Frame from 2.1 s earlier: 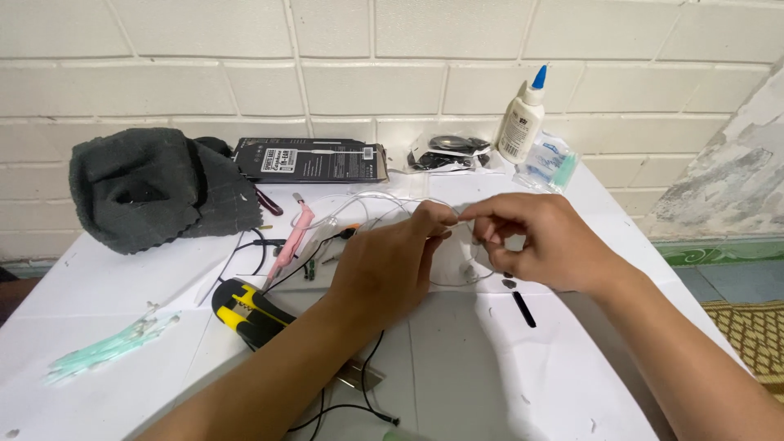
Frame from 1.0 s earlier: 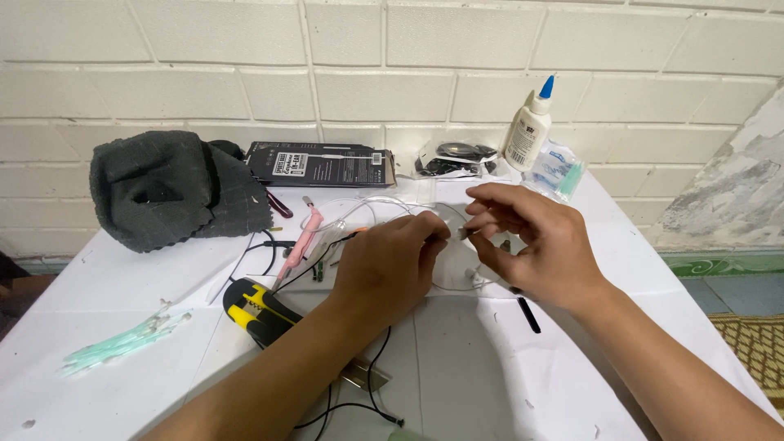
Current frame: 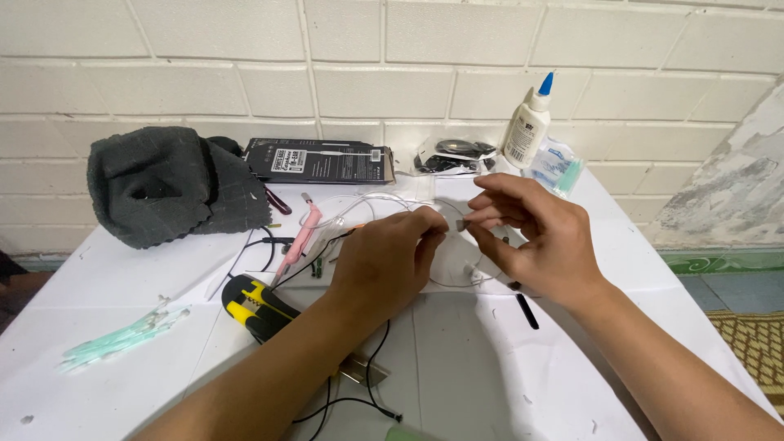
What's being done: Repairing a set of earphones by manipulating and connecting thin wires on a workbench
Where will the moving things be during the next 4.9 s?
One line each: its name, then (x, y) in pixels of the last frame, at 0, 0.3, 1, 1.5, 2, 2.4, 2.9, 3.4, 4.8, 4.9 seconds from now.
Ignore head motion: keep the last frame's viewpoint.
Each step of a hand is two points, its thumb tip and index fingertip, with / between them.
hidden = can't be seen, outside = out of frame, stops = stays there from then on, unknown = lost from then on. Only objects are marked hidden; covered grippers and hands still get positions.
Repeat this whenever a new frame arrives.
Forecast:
right hand: (477, 230)/(481, 177) (475, 231)/(478, 182) (470, 235)/(467, 194) (474, 233)/(471, 194) (475, 231)/(474, 192) (471, 239)/(473, 194) (471, 237)/(474, 197) (473, 233)/(476, 192) (473, 231)/(471, 200) (473, 228)/(472, 199)

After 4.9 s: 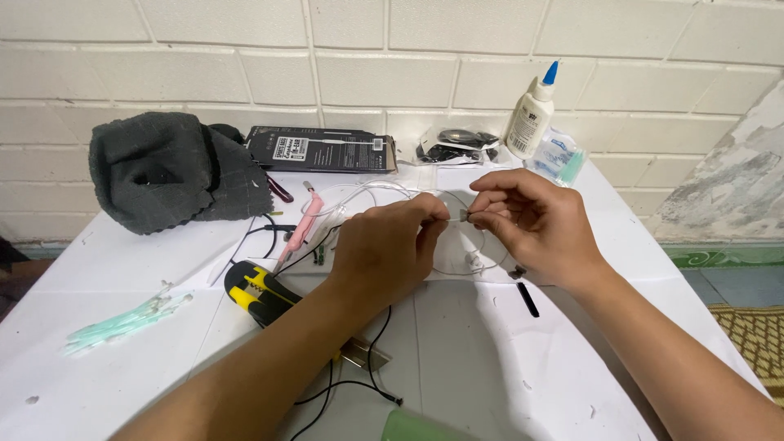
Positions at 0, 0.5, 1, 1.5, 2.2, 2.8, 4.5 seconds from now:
white wired earphones: (442, 229) (441, 229) (442, 229) (443, 229) (446, 225) (432, 217) (424, 210)
left hand: (432, 221)/(439, 217) (432, 223)/(440, 219) (431, 220)/(438, 220) (432, 223)/(441, 220) (438, 221)/(438, 225) (427, 213)/(418, 228) (462, 242)/(445, 220)
right hand: (476, 216)/(475, 187) (475, 218)/(474, 188) (475, 219)/(475, 184) (470, 233)/(461, 187) (525, 218)/(509, 199) (471, 233)/(452, 223) (651, 303)/(646, 290)

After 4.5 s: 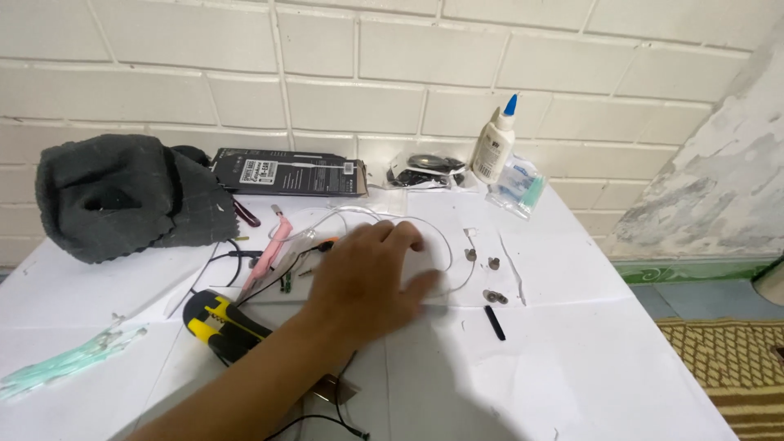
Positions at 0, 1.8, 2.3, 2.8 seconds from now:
small dark earbud piece: (494, 296) (486, 271) (435, 268) (440, 265)
right hand: (605, 342)/(601, 330) (498, 276)/(487, 276) (438, 271)/(438, 268) (447, 270)/(442, 263)

